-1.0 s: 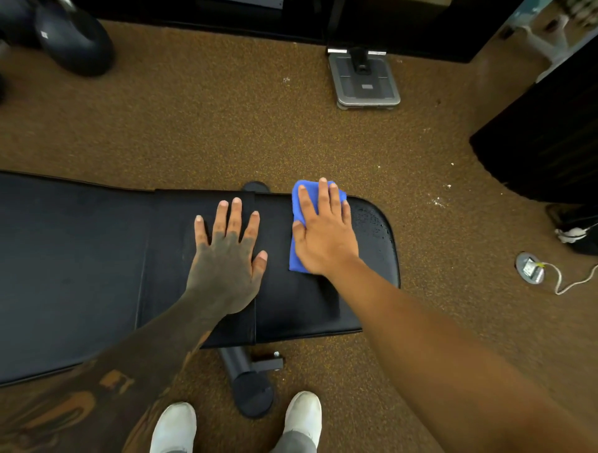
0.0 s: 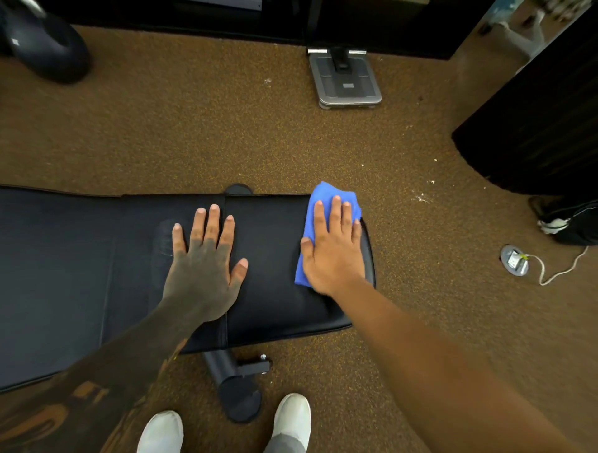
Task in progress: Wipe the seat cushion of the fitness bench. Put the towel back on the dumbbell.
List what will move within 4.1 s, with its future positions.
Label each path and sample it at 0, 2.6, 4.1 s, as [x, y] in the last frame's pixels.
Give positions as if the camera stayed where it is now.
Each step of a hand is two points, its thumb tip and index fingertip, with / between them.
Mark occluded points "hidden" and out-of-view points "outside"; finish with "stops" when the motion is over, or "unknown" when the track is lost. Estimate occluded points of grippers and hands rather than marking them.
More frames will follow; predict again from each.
blue folded towel: [327, 234] outside outside
left hand: [243, 259]/[226, 217] outside outside
right hand: [307, 237]/[323, 202] outside outside

